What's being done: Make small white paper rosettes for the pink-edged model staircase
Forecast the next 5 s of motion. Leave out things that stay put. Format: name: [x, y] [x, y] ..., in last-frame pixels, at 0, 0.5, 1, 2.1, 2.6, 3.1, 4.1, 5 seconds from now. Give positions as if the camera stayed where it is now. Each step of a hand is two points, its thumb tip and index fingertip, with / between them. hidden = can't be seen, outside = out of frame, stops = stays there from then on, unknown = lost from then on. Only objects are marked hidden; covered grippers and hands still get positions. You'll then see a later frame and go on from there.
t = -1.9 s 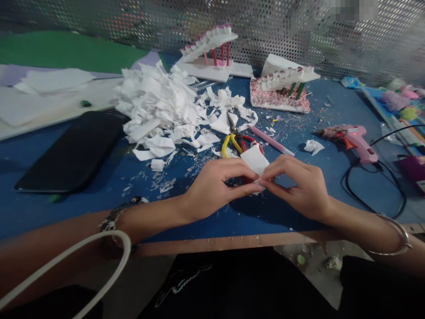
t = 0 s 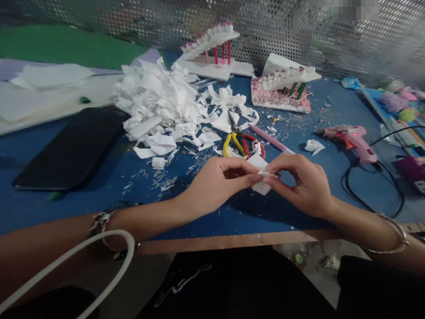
small white paper rosette piece: [261, 175] [259, 169] [262, 185] [265, 192] [264, 188] [264, 183] stops
left hand: [264, 178]/[262, 181] [260, 180]/[259, 184] [263, 184]/[262, 187] [262, 186]/[262, 181] [263, 181]/[261, 178] [263, 187]/[268, 180] [262, 182]/[266, 178] [258, 179]/[260, 180]
right hand: [266, 179]/[265, 176] [269, 185]/[258, 181] [266, 182]/[265, 182] [267, 182]/[266, 182] [266, 181]/[266, 182] [266, 182]/[269, 183] [270, 183]/[269, 186] [268, 184]/[262, 184]

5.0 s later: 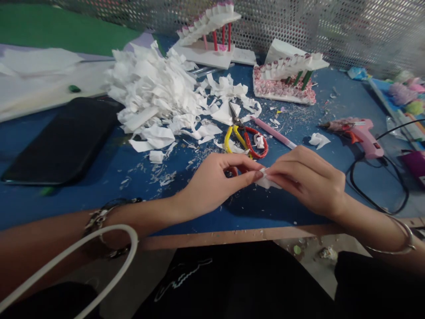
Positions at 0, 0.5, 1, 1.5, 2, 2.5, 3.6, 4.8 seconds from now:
small white paper rosette piece: [266, 179] [273, 182] [270, 181] [272, 183] [269, 188] [269, 188] [265, 189] [264, 193]
left hand: [262, 174]/[263, 174] [264, 175]/[269, 172] [263, 176]/[268, 151] [263, 171]/[265, 172] [265, 185]/[267, 182] [263, 182]/[264, 182] [267, 184]/[263, 187] [262, 179]/[265, 169]
right hand: [272, 179]/[266, 179] [270, 174]/[275, 175] [272, 173]/[271, 174] [271, 174]/[271, 175] [268, 182]/[272, 181] [268, 179]/[271, 180] [274, 189]/[267, 185] [269, 182]/[272, 184]

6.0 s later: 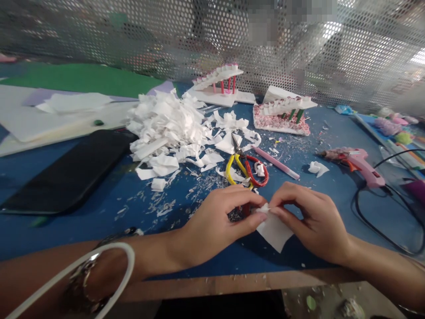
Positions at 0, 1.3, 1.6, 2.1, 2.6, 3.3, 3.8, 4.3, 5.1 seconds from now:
small white paper rosette piece: [273, 227] [270, 221] [267, 216] [268, 221] [272, 223] [273, 224] [274, 226] [276, 233] [267, 217]
left hand: [265, 215]/[264, 214] [267, 207]/[261, 214] [269, 211]/[263, 220] [271, 215]/[266, 225] [267, 214]/[269, 219] [263, 211]/[268, 213] [266, 207]/[267, 212] [271, 221]/[274, 220] [266, 207]/[263, 213]
right hand: [273, 209]/[271, 212] [282, 222]/[263, 211] [287, 228]/[266, 219] [282, 227]/[269, 226] [273, 215]/[280, 217] [275, 212]/[276, 214] [272, 213]/[278, 215] [269, 224]/[281, 221] [282, 222]/[267, 210]

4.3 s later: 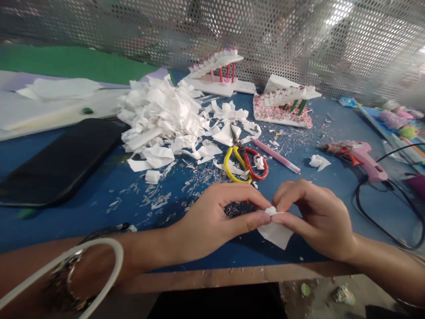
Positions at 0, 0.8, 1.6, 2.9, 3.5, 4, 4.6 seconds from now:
small white paper rosette piece: [275, 228] [266, 211] [274, 218] [274, 216] [275, 224] [273, 237] [268, 224]
left hand: [270, 215]/[273, 214] [265, 201]/[262, 207] [269, 210]/[272, 213] [268, 201]/[269, 198] [259, 212]/[268, 212] [270, 232]/[265, 224] [265, 208]/[263, 210]
right hand: [268, 219]/[281, 215] [282, 217]/[266, 204] [270, 209]/[278, 211] [273, 211]/[279, 212] [268, 217]/[277, 213] [267, 226]/[275, 225] [270, 225]/[268, 218]

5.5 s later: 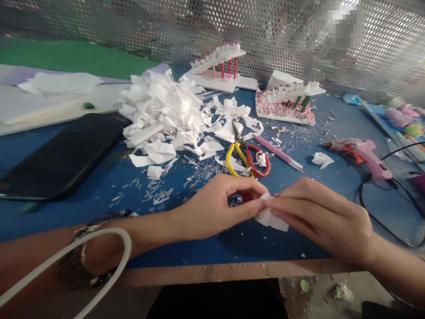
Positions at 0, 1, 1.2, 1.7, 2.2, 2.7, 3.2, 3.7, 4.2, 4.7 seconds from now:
left hand: [269, 205]/[269, 210] [267, 210]/[273, 209] [264, 205]/[276, 203] [267, 203]/[270, 200] [265, 207]/[278, 202] [270, 205]/[271, 204] [270, 199]/[267, 203] [271, 205]/[268, 208] [269, 204]/[273, 205] [267, 209]/[279, 211]
right hand: [284, 221]/[266, 207] [274, 210]/[279, 211] [277, 202]/[278, 203] [276, 205]/[277, 207] [276, 205]/[279, 206] [276, 205]/[279, 206] [280, 212]/[266, 201] [286, 214]/[271, 207] [277, 206]/[276, 207] [274, 209]/[281, 206]

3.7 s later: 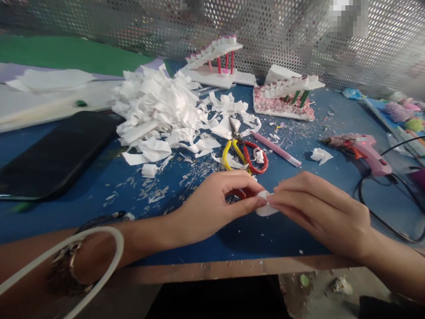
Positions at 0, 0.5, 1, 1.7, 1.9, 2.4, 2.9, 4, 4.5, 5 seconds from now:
small white paper rosette piece: [266, 204] [265, 207] [268, 210] [270, 214] [268, 206] [269, 206] [267, 210] [235, 176] [227, 161] [226, 160]
pink hot glue gun: [361, 148] [361, 148] [361, 148] [361, 148] [361, 148] [361, 148] [361, 148] [361, 148] [376, 139] [347, 88]
left hand: [267, 201]/[265, 205] [265, 201]/[270, 202] [264, 206]/[276, 208] [264, 208]/[272, 215] [265, 205]/[273, 200] [271, 213]/[274, 201] [265, 208]/[270, 202] [223, 189]/[233, 184] [215, 178]/[224, 170] [214, 180]/[223, 169]
right hand: [283, 210]/[268, 204] [273, 203]/[273, 204] [271, 206]/[278, 203] [270, 213]/[277, 209] [269, 208]/[277, 205] [268, 209]/[279, 209] [273, 208]/[274, 208] [334, 144]/[341, 147] [361, 145]/[371, 153] [318, 149]/[343, 143]

